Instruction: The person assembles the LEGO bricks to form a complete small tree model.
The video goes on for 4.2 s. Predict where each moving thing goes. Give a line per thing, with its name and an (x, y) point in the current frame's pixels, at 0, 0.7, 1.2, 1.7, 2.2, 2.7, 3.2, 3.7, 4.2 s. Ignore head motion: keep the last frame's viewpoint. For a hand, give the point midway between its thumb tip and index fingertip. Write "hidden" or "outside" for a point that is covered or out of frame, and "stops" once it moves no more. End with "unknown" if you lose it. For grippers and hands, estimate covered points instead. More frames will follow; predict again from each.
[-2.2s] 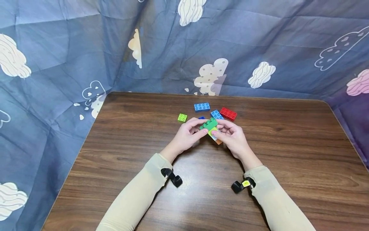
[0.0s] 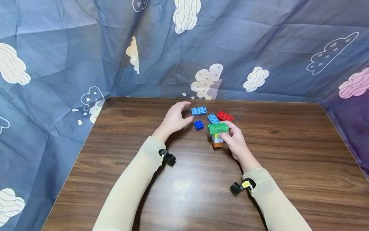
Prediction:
lime, white and orange brick stack: (217, 141) (215, 140) (212, 141) stops
long green brick: (218, 128) (216, 129) (215, 129) stops
long light blue brick: (199, 111) (197, 110) (204, 117) (206, 124) (204, 124) (203, 125) (203, 125) (203, 127) (202, 123)
left hand: (197, 110) (201, 109) (208, 116) (210, 124) (210, 123) (211, 124) (211, 125) (213, 127) (211, 123)
right hand: (224, 129) (222, 130) (219, 130) stops

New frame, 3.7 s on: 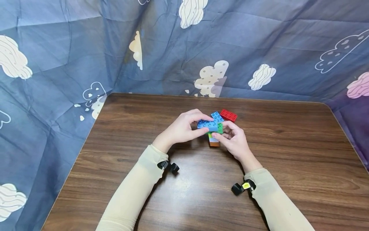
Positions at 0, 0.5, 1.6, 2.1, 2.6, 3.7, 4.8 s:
lime, white and orange brick stack: (214, 140) (215, 139) (217, 141) (214, 136) (210, 139) (206, 141) (191, 129)
long green brick: (219, 129) (216, 129) (217, 130) (218, 127) (214, 128) (209, 130) (192, 119)
long light blue brick: (208, 126) (207, 122) (208, 126) (211, 120) (208, 120) (205, 123) (187, 111)
left hand: (217, 126) (216, 122) (217, 126) (219, 121) (216, 125) (213, 129) (197, 115)
right hand: (221, 131) (222, 129) (222, 130) (222, 126) (220, 128) (218, 131) (208, 125)

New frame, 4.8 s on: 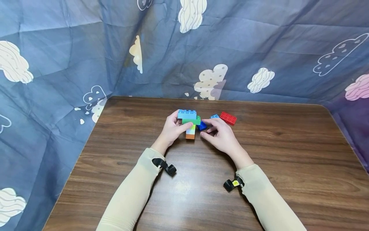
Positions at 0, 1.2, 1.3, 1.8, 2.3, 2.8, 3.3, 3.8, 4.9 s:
lime, white and orange brick stack: (190, 132) (193, 134) (193, 134) (198, 136) (200, 138) (200, 138) (200, 138) (206, 139) (211, 136)
long green brick: (192, 121) (195, 124) (195, 123) (199, 126) (201, 127) (201, 127) (201, 127) (205, 128) (201, 126)
long light blue brick: (187, 114) (190, 117) (191, 116) (195, 119) stops
small dark blue brick: (202, 126) (207, 135) (207, 134) (207, 134) (208, 137) (209, 134) (212, 134) stops
left hand: (197, 118) (200, 122) (200, 122) (204, 123) (206, 124) (205, 124) (205, 124) (208, 127) (204, 119)
right hand: (208, 128) (212, 137) (212, 137) (214, 136) (215, 128) (214, 135) (217, 133) (214, 133) (217, 130)

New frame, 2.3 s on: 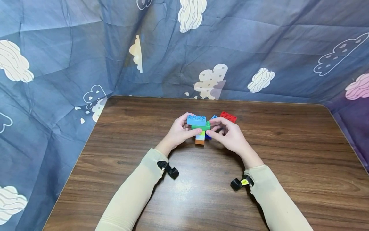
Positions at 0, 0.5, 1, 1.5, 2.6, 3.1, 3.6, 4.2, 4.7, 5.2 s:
lime, white and orange brick stack: (200, 137) (199, 137) (199, 137) (206, 138) (211, 136) (203, 141) (204, 142) (202, 142) (204, 138) (205, 137)
long light blue brick: (197, 120) (196, 119) (196, 120) (198, 122) (196, 121) (190, 120) (191, 123) (186, 125) (189, 127) (193, 129)
left hand: (206, 124) (205, 124) (205, 124) (207, 126) (204, 119) (199, 117) (201, 121) (202, 124) (204, 129) (207, 133)
right hand: (214, 128) (214, 135) (216, 133) (214, 133) (217, 130) (211, 140) (212, 144) (208, 141) (209, 137) (209, 137)

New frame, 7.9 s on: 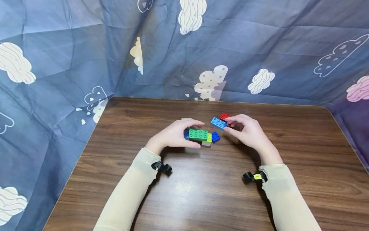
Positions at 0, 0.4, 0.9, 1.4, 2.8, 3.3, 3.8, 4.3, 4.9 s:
long light blue brick: (186, 133) hidden hidden hidden (184, 134) (183, 121) (204, 129) stops
long light blue brick: (219, 123) (219, 124) (225, 129) (219, 136) stops
left hand: (208, 135) (212, 138) (212, 138) (212, 138) (195, 133) (193, 123) (213, 130) (213, 132) (213, 133)
right hand: (231, 125) (228, 127) (231, 129) (222, 136) stops

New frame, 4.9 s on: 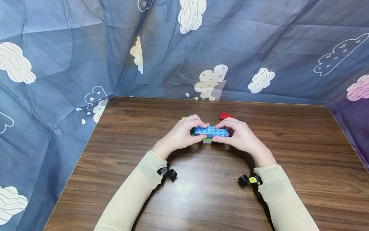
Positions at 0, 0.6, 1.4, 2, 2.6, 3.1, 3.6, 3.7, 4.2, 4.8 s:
small dark blue brick: (216, 138) (216, 138) (222, 125) (217, 130) (217, 131) (217, 132) (217, 132) (217, 132) (217, 132) (221, 131)
long red brick: (226, 116) (226, 116) (226, 116) (226, 116) (226, 116) (226, 116) (228, 119) (229, 121) (231, 118) (208, 128)
right hand: (220, 135) (224, 137) (229, 125) (221, 132) (221, 133) (229, 130) (237, 123) (238, 125) (240, 119) (217, 129)

